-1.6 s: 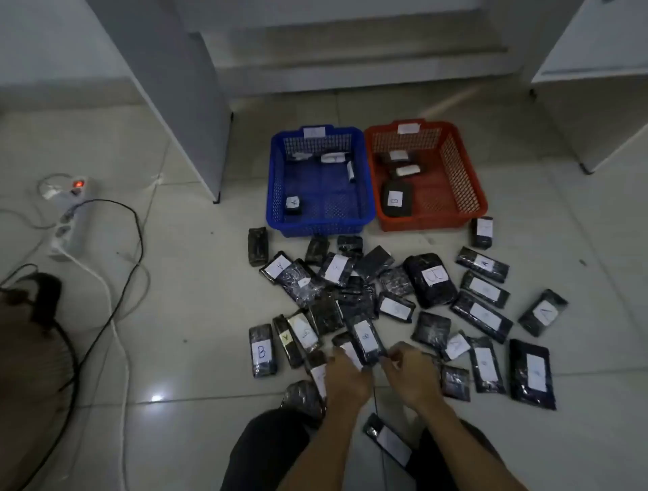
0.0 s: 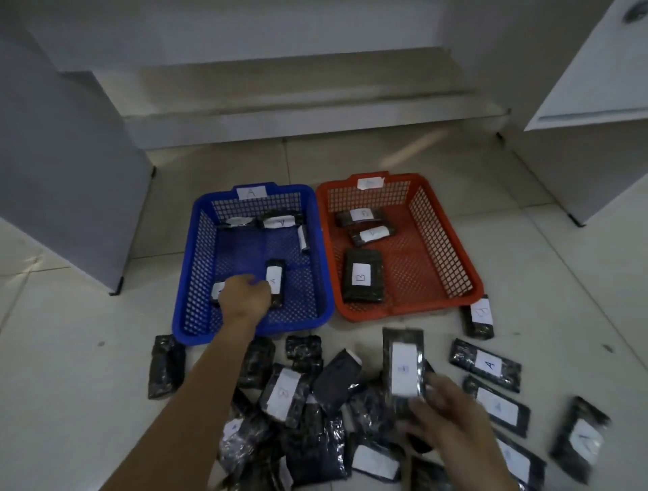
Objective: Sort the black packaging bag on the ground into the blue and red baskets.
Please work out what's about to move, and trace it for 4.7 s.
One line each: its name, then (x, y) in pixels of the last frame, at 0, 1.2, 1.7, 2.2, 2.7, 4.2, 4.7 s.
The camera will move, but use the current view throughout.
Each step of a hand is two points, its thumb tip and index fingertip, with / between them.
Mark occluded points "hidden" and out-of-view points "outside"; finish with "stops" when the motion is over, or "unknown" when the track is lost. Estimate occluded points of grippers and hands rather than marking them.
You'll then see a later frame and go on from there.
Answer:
large thick black packet labeled B: (421, 402) (421, 402) (425, 402) (430, 401) hidden (388, 275) (388, 275)
long black packet labeled A: (511, 461) (511, 461) (501, 453) (516, 461) hidden (285, 295) (285, 295)
dark olive packet labeled A: (166, 365) (166, 365) (166, 365) (166, 365) (166, 365) (169, 355) (158, 392)

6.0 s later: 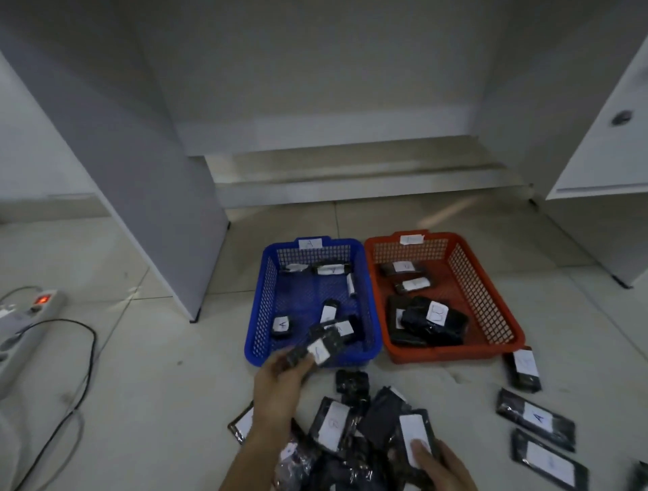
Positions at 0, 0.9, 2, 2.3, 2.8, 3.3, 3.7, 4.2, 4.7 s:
dark olive packet labeled A: (314, 353) (318, 277) stops
dark olive packet labeled B: (415, 440) (404, 304) (389, 283) stops
glossy oblong packet labeled A: (536, 418) (536, 418) (528, 415) (516, 404) (313, 355) (298, 303) (291, 320) (286, 328) (286, 328)
flat oblong black packet labeled A: (549, 461) hidden (542, 464) (574, 461) (371, 346) (312, 296) (324, 311) (312, 316) (312, 316)
short flat black packet labeled A: (244, 424) (244, 424) (244, 424) (244, 424) (244, 424) (244, 424) (244, 424) (252, 414) (247, 401)
wide shiny black packet with small label: (294, 458) (294, 458) (294, 458) (294, 458) (294, 458) (294, 458) (294, 458) (279, 449) (299, 409)
left hand: (311, 359)/(304, 353) (323, 349)/(320, 340) (527, 419)/(513, 390) (510, 408)/(508, 397) (303, 336)/(305, 340) (289, 292)/(286, 291) (286, 305)/(280, 289) (256, 430)/(247, 423) (238, 423)/(246, 418)
right hand: (411, 460)/(408, 445) (415, 308)/(416, 305) (562, 476)/(570, 455) (598, 477)/(614, 480) (374, 367)/(380, 361) (323, 308)/(326, 303) (334, 316)/(341, 306) (272, 462)/(290, 426) (294, 407)/(299, 390)

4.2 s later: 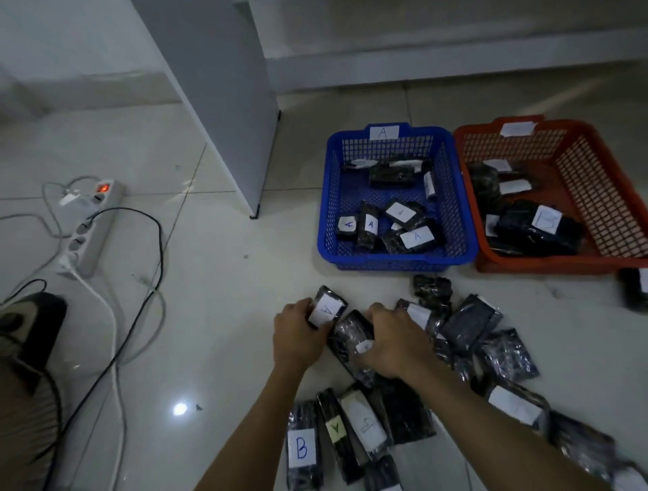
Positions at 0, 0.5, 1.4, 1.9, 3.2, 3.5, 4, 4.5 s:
short flat black packet labeled A: (325, 309) (327, 296) (372, 213) stops
wide shiny black packet with small label: (356, 342) (389, 307) (409, 207) stops
black packet with red B label: (417, 318) (417, 318) (417, 318) (413, 321) (422, 342) (422, 337) (537, 201) (526, 183)
matte black packet labeled B: (471, 323) (471, 323) (471, 323) (471, 318) (506, 320) (508, 322) (631, 219) (587, 204)
left hand: (334, 323)/(321, 316) (324, 315)/(331, 311) (367, 209)/(368, 207) (429, 332)/(392, 315) (441, 365)/(416, 337) (436, 357)/(420, 334) (543, 200)/(532, 179) (535, 181)/(522, 171)
right hand: (354, 352)/(369, 323) (390, 305)/(391, 288) (448, 205)/(450, 200) (458, 329)/(492, 312) (508, 354)/(523, 302) (518, 342)/(533, 315) (641, 228)/(643, 211) (603, 212)/(619, 206)

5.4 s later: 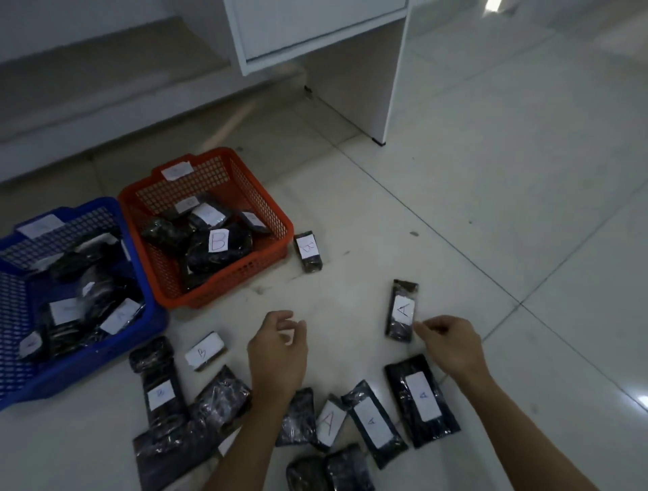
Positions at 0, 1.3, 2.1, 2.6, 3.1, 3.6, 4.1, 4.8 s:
small black packet with red B label: (308, 251) (180, 231) (186, 240) stops
oblong dark packet with large A label: (402, 310) (257, 288) (58, 308) (65, 320) stops
long shiny black packet labeled B: (161, 395) (161, 395) (161, 395) (161, 395) (162, 395) (120, 423) (109, 428) (209, 223)
square shiny black packet labeled A: (221, 397) (221, 397) (221, 397) (221, 397) (212, 395) (201, 374) (190, 373) (246, 348)
left hand: (301, 321)/(295, 316) (184, 243)/(171, 236) (22, 468)/(17, 469) (103, 444)/(97, 438) (164, 399)/(147, 416) (103, 439)/(119, 431) (90, 444)/(103, 425) (199, 227)/(197, 224)
right hand: (414, 321)/(421, 331) (248, 303)/(241, 304) (60, 311)/(60, 313) (134, 351)/(132, 351) (186, 434)/(220, 376) (201, 365)/(178, 371) (170, 387)/(171, 375) (231, 358)/(231, 343)

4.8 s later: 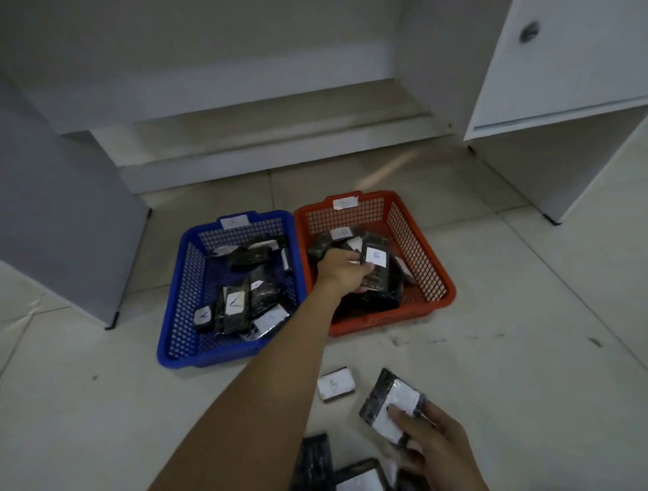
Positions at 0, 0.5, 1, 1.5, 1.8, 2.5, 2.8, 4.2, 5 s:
long shiny black packet labeled B: (376, 262) (385, 273) stops
square shiny black packet labeled A: (393, 407) (384, 374) (237, 303) (206, 299) stops
small black packet labeled B: (284, 365) (284, 365) (284, 365) (284, 365) (292, 362) (280, 380) (291, 372) (359, 240) (355, 240)
small white-faced packet labeled B: (336, 384) (336, 384) (336, 384) (336, 384) (337, 383) (332, 375) (342, 355) (390, 246) (393, 248)
wide flat black packet labeled B: (312, 462) (312, 462) (312, 462) (312, 462) (312, 462) (312, 462) (312, 462) hidden (296, 472)
left hand: (373, 266)/(367, 261) (322, 325)/(325, 328) (207, 413)/(204, 430) (259, 402)/(256, 391) (291, 381)/(290, 344) (278, 396)/(287, 386) (288, 386)/(288, 371) (349, 241)/(344, 238) outside/(272, 455)
right hand: (386, 414)/(386, 398) (389, 386)/(380, 378) (231, 312)/(233, 314) (325, 358)/(327, 370) (341, 388)/(332, 361) (333, 391)/(333, 372) (344, 371)/(344, 348) (402, 251)/(399, 244) outside/(354, 459)

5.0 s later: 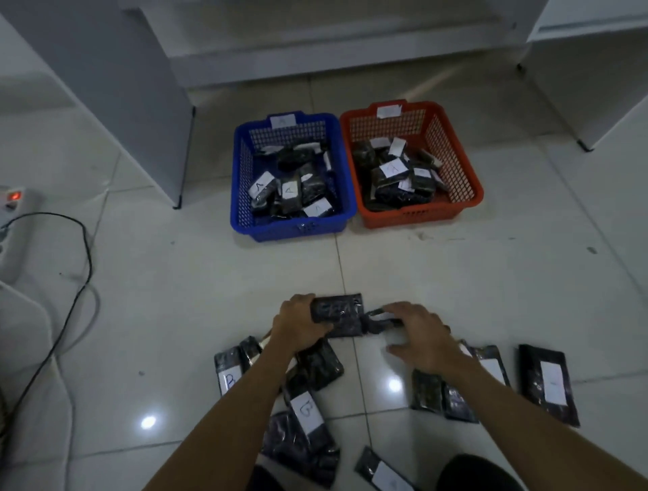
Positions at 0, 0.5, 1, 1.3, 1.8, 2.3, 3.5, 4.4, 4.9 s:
wide flat black packet labeled B: (337, 315) (331, 308) (321, 294) (318, 285) (382, 160) (394, 145) (387, 148) stops
rounded black packet labeled B: (382, 320) (387, 307) (389, 290) (388, 279) (451, 176) (426, 175) stops
square black packet labeled A: (423, 338) (423, 338) (423, 338) (423, 338) (423, 338) (423, 338) (407, 325) (351, 271) (268, 218)
small white-faced packet labeled A: (455, 360) (455, 360) (455, 360) (455, 360) (455, 360) hidden (457, 343) (404, 273) (313, 209)
left hand: (333, 326)/(321, 301) (319, 315)/(318, 304) (312, 319)/(311, 290) (308, 311)/(302, 283) (365, 166)/(357, 150) (380, 131)/(370, 129) (433, 340)/(407, 318) (351, 275)/(338, 270) (260, 203)/(260, 202)
right hand: (387, 348)/(383, 308) (394, 323)/(402, 313) (396, 302)/(401, 294) (396, 292)/(409, 274) (452, 183)/(463, 184) (429, 183)/(439, 185) (453, 364)/(455, 338) (403, 279)/(409, 268) (311, 204)/(313, 194)

